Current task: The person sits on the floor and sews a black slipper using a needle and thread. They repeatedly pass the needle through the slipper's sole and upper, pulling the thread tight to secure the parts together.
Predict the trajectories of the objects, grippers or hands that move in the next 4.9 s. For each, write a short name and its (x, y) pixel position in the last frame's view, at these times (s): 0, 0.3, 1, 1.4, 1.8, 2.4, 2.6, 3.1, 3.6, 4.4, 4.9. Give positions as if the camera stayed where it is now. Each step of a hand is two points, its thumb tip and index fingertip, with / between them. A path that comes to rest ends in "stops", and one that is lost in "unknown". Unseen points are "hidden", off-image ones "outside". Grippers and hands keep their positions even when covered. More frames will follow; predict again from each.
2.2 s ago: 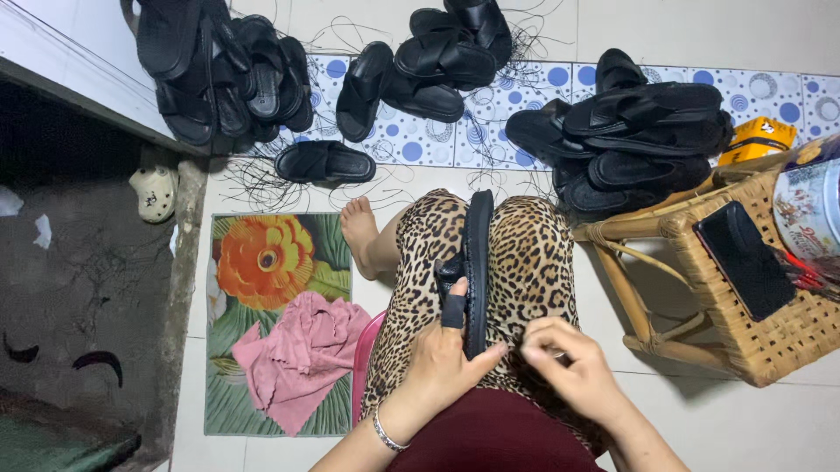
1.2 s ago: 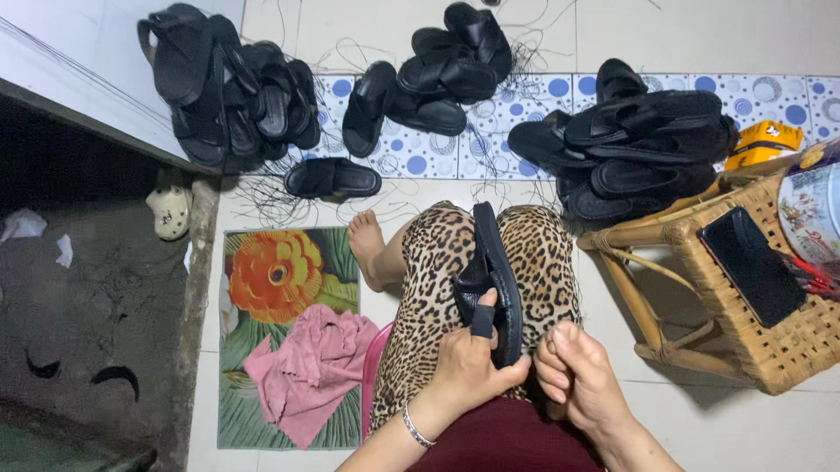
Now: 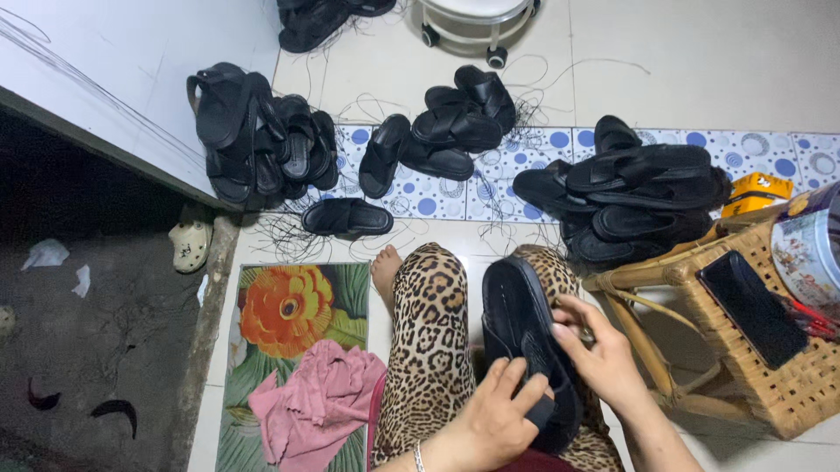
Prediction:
black slipper: (528, 347) (521, 347) (530, 399) (524, 408) (507, 386) (506, 318) (507, 318) (501, 312) (510, 310) (517, 296) (511, 291)
sewing awl needle: (568, 336) (557, 317) (558, 365) (538, 367) (539, 362) (548, 328) (540, 331) (565, 317) (542, 319) (537, 306) (520, 307)
black sewing thread: hidden hidden hidden hidden hidden (405, 347) (394, 349) (416, 324) hidden hidden hidden
left hand: (536, 398)/(542, 385) (532, 410)/(533, 380) (486, 364)/(487, 342) (498, 384)/(471, 353) (465, 338)/(442, 349) (325, 346)/(339, 345) (302, 340)/(305, 338) (349, 302)/(333, 285) (516, 338)/(504, 269) (525, 330)/(504, 263) (520, 320)/(500, 275)
right hand: (557, 329)/(559, 300) (527, 319)/(533, 285) (531, 388)/(516, 339) (510, 385)/(494, 331) (510, 347)/(518, 301) (523, 317)/(545, 277) (512, 328)/(533, 281) (570, 334)/(557, 294) (556, 344)/(532, 314) (552, 325)/(533, 306) (533, 322)/(538, 310)

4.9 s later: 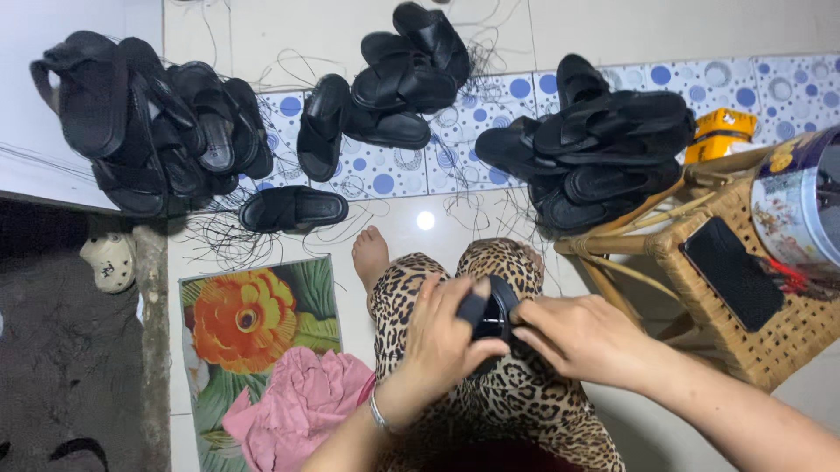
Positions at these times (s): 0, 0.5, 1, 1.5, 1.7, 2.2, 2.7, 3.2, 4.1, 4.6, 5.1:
black slipper: (496, 311) (493, 324) (499, 322) (500, 323) (491, 325) (489, 330) (489, 330) (489, 330) (484, 322) (485, 325) (495, 318)
sewing awl needle: (507, 320) (507, 326) (608, 326) (564, 329) (550, 325) (531, 352) (598, 333) (573, 328) (545, 319) (524, 329) (529, 323)
black sewing thread: hidden (486, 331) (548, 327) (527, 333) (520, 325) (481, 358) (507, 340) (487, 346) (435, 331) (417, 326) hidden
left hand: (512, 350)/(482, 293) (481, 333)/(485, 320) (480, 326)/(483, 294) (483, 322)/(479, 311) (474, 319)/(470, 297) (468, 330)/(463, 309) (445, 344)/(456, 334) (431, 347)/(462, 341) (451, 336)/(453, 324) (370, 298)/(357, 286) (510, 345)/(485, 280)
right hand: (522, 337)/(526, 322) (525, 342)/(519, 316) (614, 342)/(571, 311) (556, 332)/(556, 342) (545, 327)/(539, 337) (521, 360)/(502, 346) (594, 310)/(597, 310) (550, 323)/(547, 286) (528, 338)/(511, 291) (549, 348)/(513, 324) (557, 342)/(517, 319)

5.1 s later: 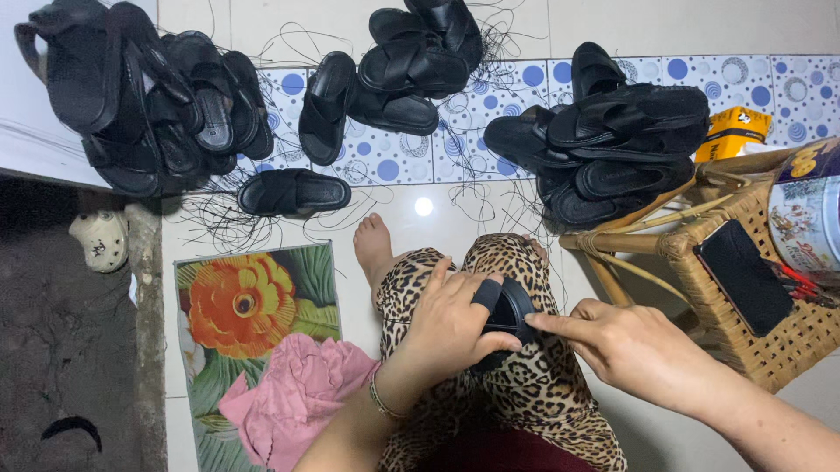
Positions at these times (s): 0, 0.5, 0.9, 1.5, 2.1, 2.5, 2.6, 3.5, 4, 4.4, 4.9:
black slipper: (507, 319) (507, 317) (506, 317) (516, 322) (514, 317) (507, 324) (509, 325) (532, 333) (518, 316) (528, 320) (501, 330)
sewing awl needle: (541, 324) (521, 319) (517, 321) (532, 326) (612, 315) (619, 300) (620, 306) (606, 333) (609, 325) (589, 315) (587, 325)
black sewing thread: hidden hidden hidden (427, 334) (557, 320) (596, 308) (602, 305) (589, 336) (532, 340) (484, 344) (420, 348)
left hand: (522, 347)/(498, 279) (523, 346)/(497, 276) (503, 343)/(484, 318) (504, 341)/(505, 315) (522, 356)/(497, 286) (571, 346)/(557, 285) (577, 346)/(570, 276) (551, 378)/(538, 314) (562, 360)/(546, 310) (548, 354)/(517, 309) (497, 362)/(496, 347)
right hand: (569, 344)/(529, 319) (538, 332)/(542, 324) (532, 332)/(530, 310) (554, 348)/(534, 322) (607, 334)/(578, 298) (623, 295)/(610, 301) (624, 297)/(613, 300) (599, 327)/(584, 317) (581, 319)/(580, 287) (551, 309)/(550, 282) (557, 330)/(550, 291)

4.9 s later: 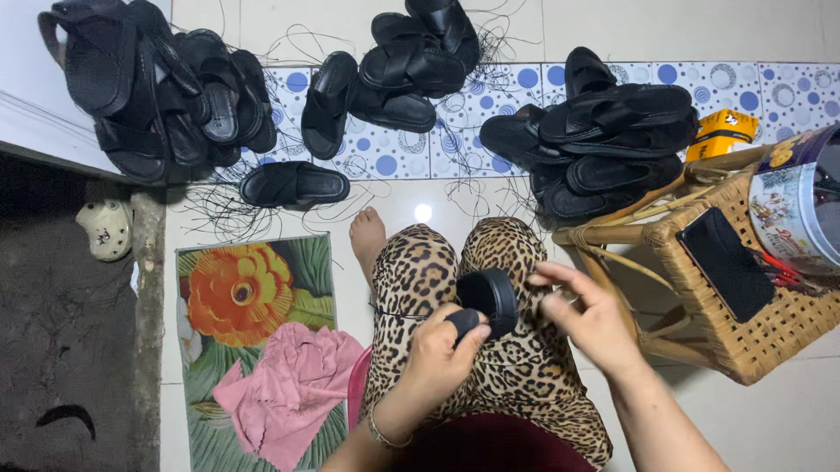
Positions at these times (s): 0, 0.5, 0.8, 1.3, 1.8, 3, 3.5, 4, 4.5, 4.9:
black slipper: (488, 302) (524, 289) (549, 327) (541, 336) (538, 337) (538, 318) (488, 306) stops
sewing awl needle: (570, 298) (611, 295) (650, 288) (633, 297) (626, 297) (647, 302) (546, 323) (562, 312) (549, 343) (614, 309)
black sewing thread: (409, 316) (461, 261) (569, 283) (555, 294) (552, 293) hidden (434, 329) (536, 313) (476, 342) (527, 314)
left hand: (482, 330)/(483, 317) (445, 323)/(434, 289) (497, 382)/(489, 324) (492, 390)/(488, 339) (491, 392)/(484, 338) (461, 351)/(454, 315) (391, 326)/(398, 314) (494, 311)/(470, 318) (466, 321)/(449, 340) (470, 341)/(470, 355)
right hand: (541, 302)/(536, 267) (567, 293)/(601, 232) (607, 283)/(616, 233) (592, 291)/(596, 247) (589, 293)/(594, 249) (610, 292)/(617, 261) (511, 323)/(537, 301) (564, 313)/(557, 316) (514, 346)/(496, 329) (582, 287)/(580, 295)

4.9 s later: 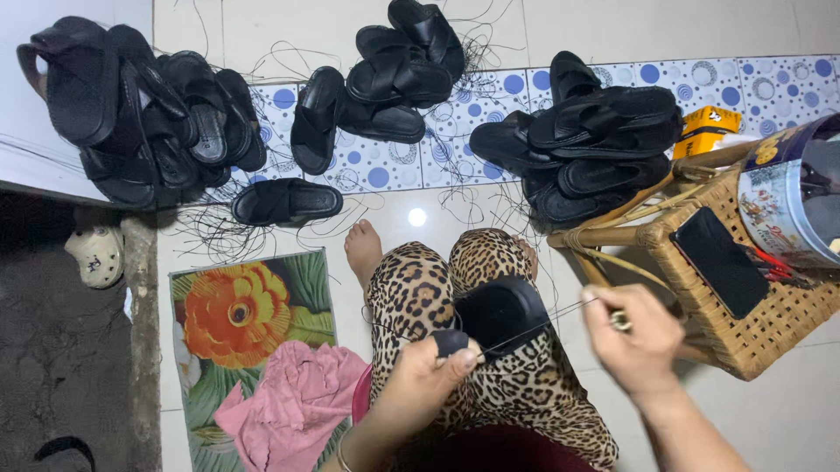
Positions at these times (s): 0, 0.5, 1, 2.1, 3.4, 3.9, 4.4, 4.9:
sewing awl needle: (617, 319) (579, 340) (577, 291) (551, 325) (539, 318) (547, 325) (577, 316) (607, 294)
black sewing thread: (532, 328) (509, 339) (437, 320) hidden hidden hidden (558, 321) (580, 294)
left hand: (477, 360)/(477, 373) (437, 331)/(472, 334) (339, 281)/(370, 293) (516, 346)/(484, 291) (491, 345)/(483, 361) (519, 334)/(521, 319) (532, 353)/(509, 290) (562, 331)/(544, 304)
right hand: (584, 298)/(583, 305) (552, 336)/(548, 288) (561, 284)/(565, 318) (578, 342)/(536, 322) (555, 331)/(548, 309) (578, 342)/(552, 319) (595, 320)/(584, 321) (611, 284)/(603, 294)

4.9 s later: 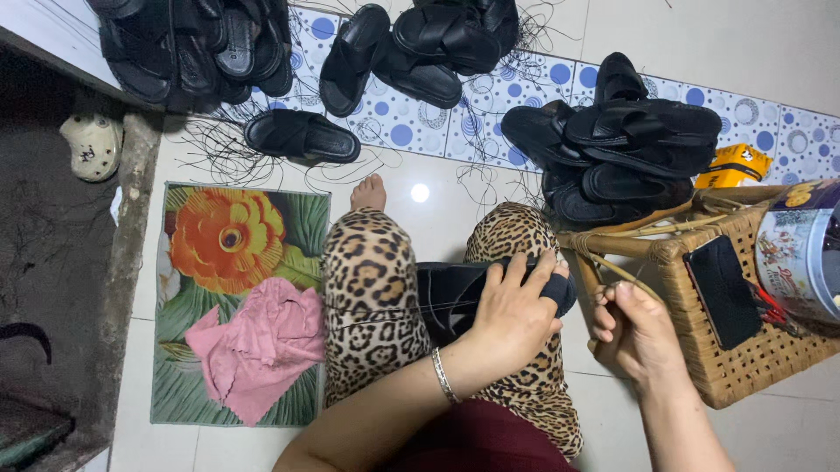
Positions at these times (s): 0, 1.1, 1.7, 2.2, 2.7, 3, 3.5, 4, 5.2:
black slipper: (488, 296) (521, 315) (514, 316) (507, 311) (515, 319) (515, 319) (515, 319) (515, 319) (521, 327)
sewing awl needle: (612, 296) (601, 357) (566, 373) (553, 371) (523, 378) (768, 358) (587, 389) (580, 321) (545, 351)
black sewing thread: (584, 291) (564, 351) (543, 368) (527, 359) (522, 371) (580, 364) (495, 325) (446, 312) (409, 314)
left hand: (562, 321)/(550, 292) (526, 363)/(506, 337) (505, 346)/(496, 330) (501, 353)/(499, 318) (516, 375)/(527, 351) (462, 378)/(429, 387) (398, 272)/(428, 287) (347, 223)/(372, 236) (528, 367)/(514, 299)
right hand: (618, 288)/(607, 296) (582, 355)/(572, 345) (554, 377)/(534, 373) (532, 371)/(522, 360) (515, 373)/(512, 368) (745, 329)/(748, 328) (553, 377)/(550, 380) (571, 309)/(566, 333) (568, 384)/(541, 347)

